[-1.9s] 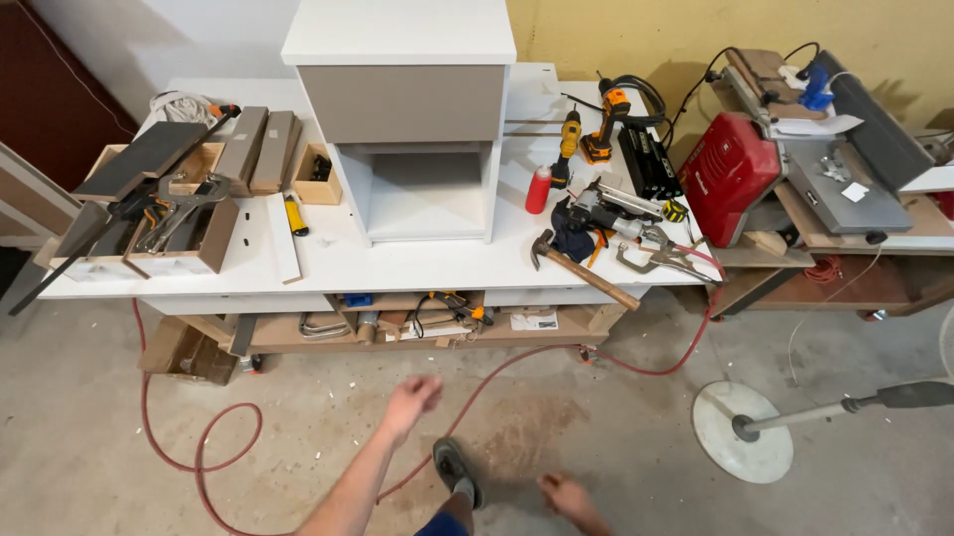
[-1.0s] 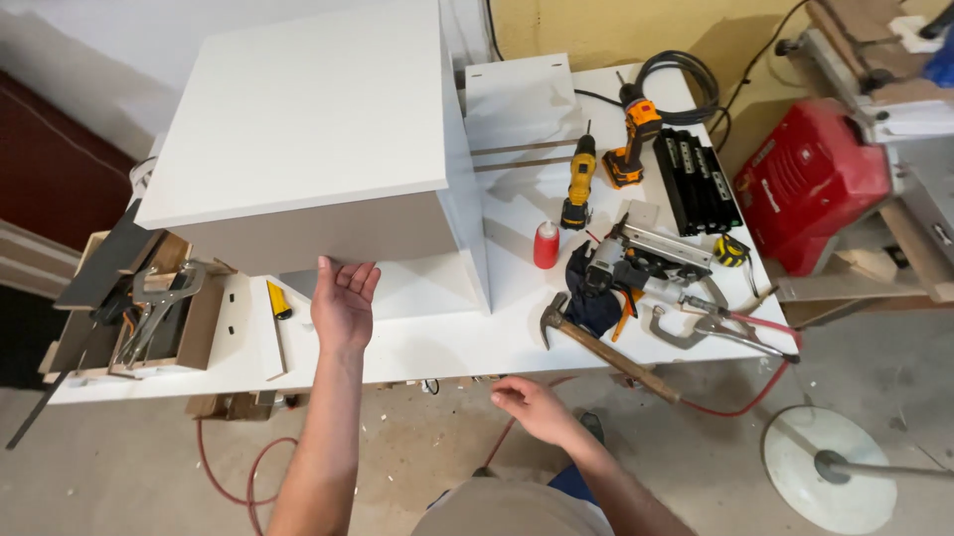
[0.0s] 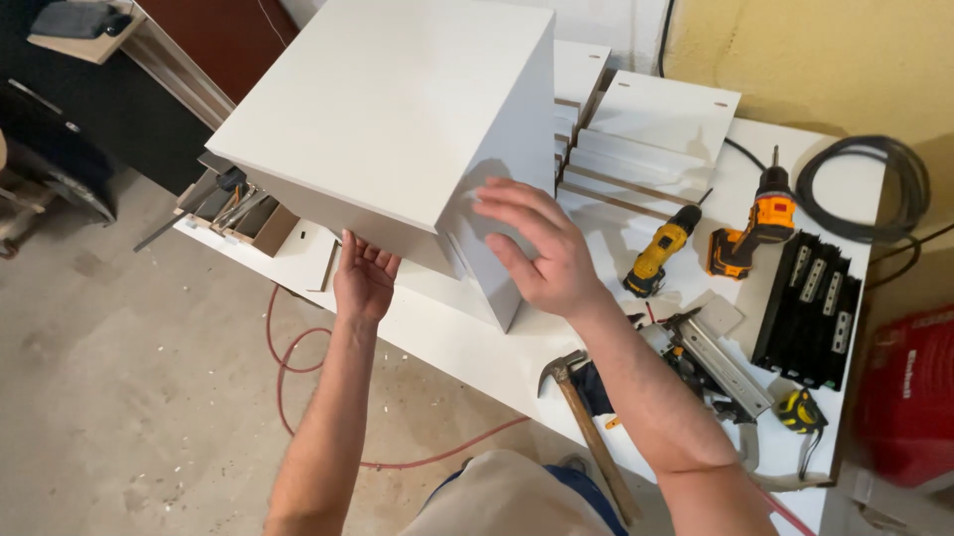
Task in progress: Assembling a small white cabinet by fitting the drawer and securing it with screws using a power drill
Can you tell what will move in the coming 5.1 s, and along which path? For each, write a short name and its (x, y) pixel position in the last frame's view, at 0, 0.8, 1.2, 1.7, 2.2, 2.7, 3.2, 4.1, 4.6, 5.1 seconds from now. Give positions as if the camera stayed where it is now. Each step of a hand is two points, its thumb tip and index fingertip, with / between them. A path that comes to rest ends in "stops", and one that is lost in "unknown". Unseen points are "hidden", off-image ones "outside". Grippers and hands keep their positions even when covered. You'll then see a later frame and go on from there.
white drawer with taupe front: (350, 220) (412, 214) (381, 225) (364, 227) (427, 248) (418, 220) (366, 264) (330, 292) (344, 261) (360, 228)
left hand: (345, 239)/(366, 242) (350, 223)/(372, 236) (350, 231)/(359, 238) (339, 224)/(356, 236) (393, 250)/(410, 252) (383, 231)/(411, 224) (320, 314)/(358, 292) (299, 388)/(313, 397) (346, 311)/(364, 326) (379, 253)/(397, 264)
right hand: (486, 239)/(472, 214) (367, 203)/(403, 155) (344, 206)/(349, 123) (340, 212)/(362, 128) (331, 157)/(371, 119) (393, 123)/(397, 97) (386, 137)/(395, 102) (389, 134)/(423, 94) (397, 135)/(415, 90) (391, 131)/(412, 101)

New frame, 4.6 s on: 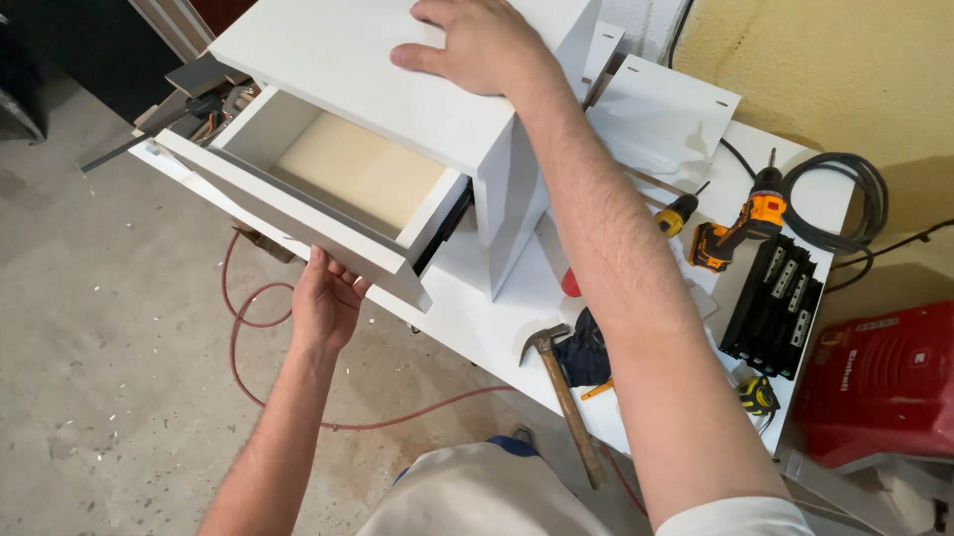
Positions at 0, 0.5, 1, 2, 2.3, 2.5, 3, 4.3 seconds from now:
white drawer with taupe front: (320, 194) (340, 160) (363, 153) (366, 153) (348, 160) (334, 179) (311, 213) (358, 152)
left hand: (317, 248)/(336, 266) (359, 190)/(376, 205) (372, 172)/(380, 199) (370, 173)/(386, 180) (358, 193)/(369, 197) (327, 234)/(341, 245) (281, 296)/(302, 305) (366, 179)/(378, 202)

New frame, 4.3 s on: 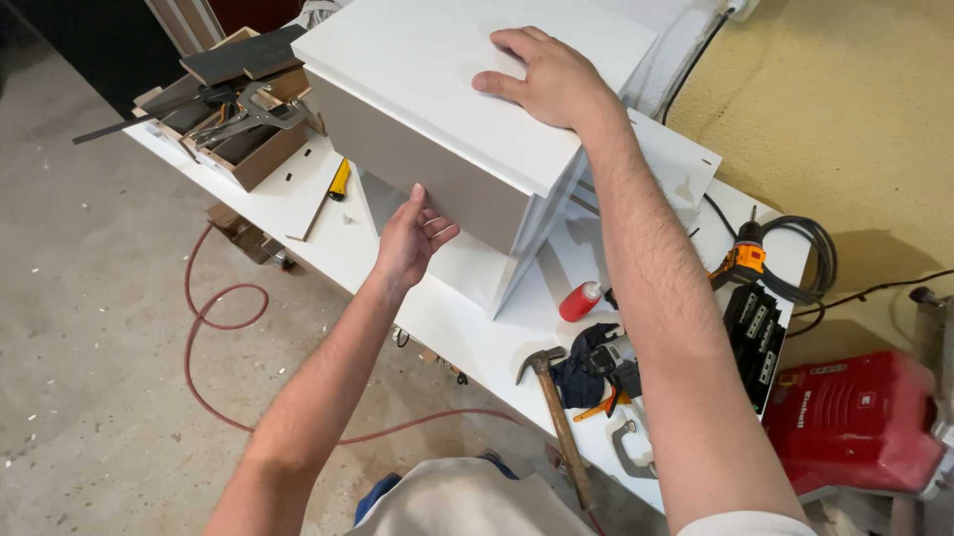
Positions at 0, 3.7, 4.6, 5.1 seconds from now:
white drawer with taupe front: (417, 161) (438, 144) (432, 172) (394, 191)
right hand: (477, 81)/(495, 42) (518, 54)/(517, 53) (614, 434)/(608, 434) (622, 315)/(646, 304)

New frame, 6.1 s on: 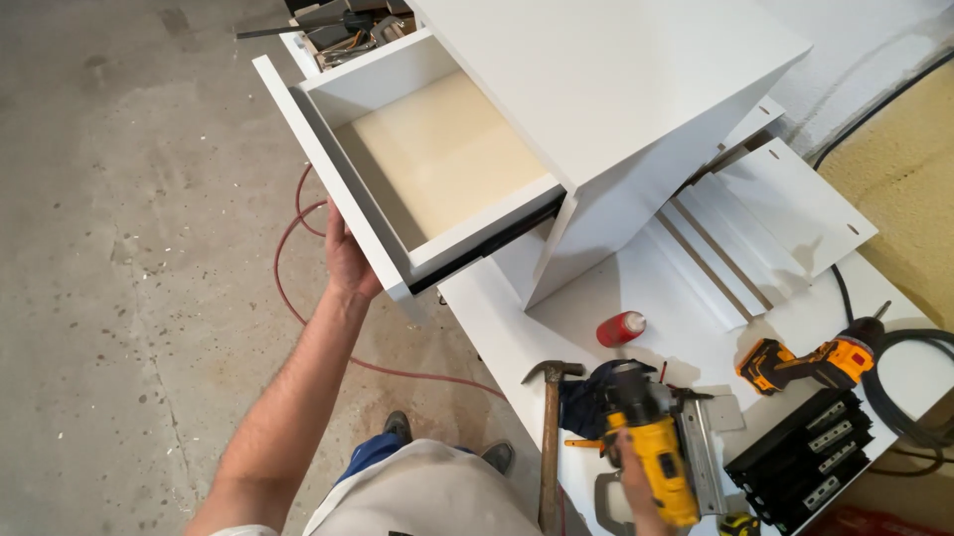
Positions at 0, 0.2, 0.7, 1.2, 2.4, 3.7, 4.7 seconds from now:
yellow cordless drill: (656, 454) (551, 442) (431, 347) (355, 271) (296, 169) (172, 442) outside
small screw: hidden hidden hidden hidden hidden (218, 261) (492, 399)
left hand: (333, 199)/(385, 189) (320, 203)/(376, 197) (305, 203)/(307, 214) (289, 119)/(287, 126) (321, 19)/(327, 29) (222, 255)/(224, 258) (485, 402)/(496, 406)
right hand: (616, 441)/(628, 434) (526, 452)/(529, 438) (404, 348)/(410, 356) (328, 269)/(340, 281) (282, 156)/(292, 170) (194, 392)/(218, 411) outside

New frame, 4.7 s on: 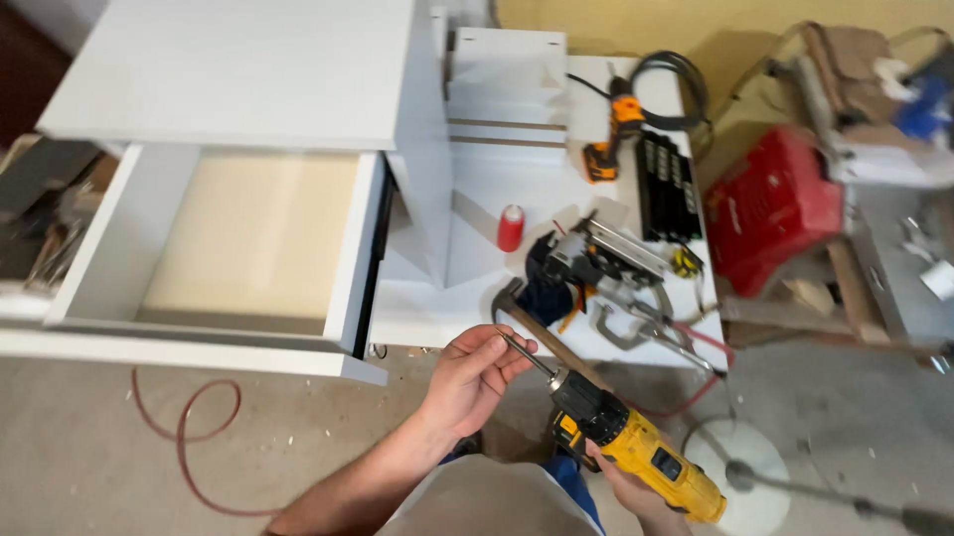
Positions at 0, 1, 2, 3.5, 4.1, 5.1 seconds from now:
yellow cordless drill: (641, 450) (550, 346) (522, 348) (531, 341) (524, 343) (537, 337)
small screw: (504, 337) (399, 310) (385, 306) (383, 309) (381, 309) hidden
left hand: (502, 344)/(511, 337) (413, 319)/(396, 306) (405, 314)/(386, 305) (405, 316)/(382, 306) (405, 316)/(382, 307) (373, 259)/(345, 320)
right hand: (609, 441)/(600, 431) (532, 358)/(528, 324) (506, 357)/(505, 337) (511, 357)/(513, 329) (511, 360)/(512, 342) (525, 335)/(531, 347)

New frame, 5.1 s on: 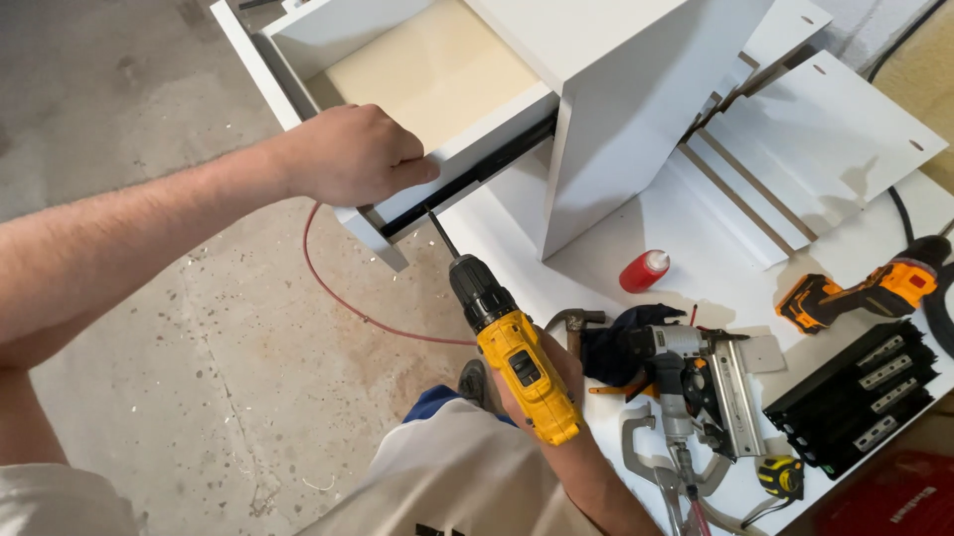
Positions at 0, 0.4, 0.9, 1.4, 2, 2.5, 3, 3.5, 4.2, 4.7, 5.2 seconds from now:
yellow cordless drill: (517, 357) (532, 355) (529, 353) (526, 354) (525, 353) (527, 353) (537, 378) (524, 348) (529, 340) (537, 339) (538, 340)
left hand: (441, 167)/(378, 191) (437, 177)/(385, 193) (443, 171)/(383, 190) (442, 173)/(383, 196) (441, 180)/(386, 194) (442, 178)/(387, 196) (449, 171)/(387, 190) (448, 170)/(399, 189) (452, 169)/(400, 184) (455, 171)/(398, 186) (446, 169)/(423, 176)
right hand: (509, 344)/(507, 359) (518, 341)/(527, 355) (551, 325)/(555, 351) (519, 338)/(516, 347) (498, 341)/(518, 327) (495, 341)/(512, 325) (546, 341)/(554, 366) (536, 321)/(548, 344) (533, 315)/(549, 336) (533, 324)/(551, 343) (526, 326)/(546, 343)

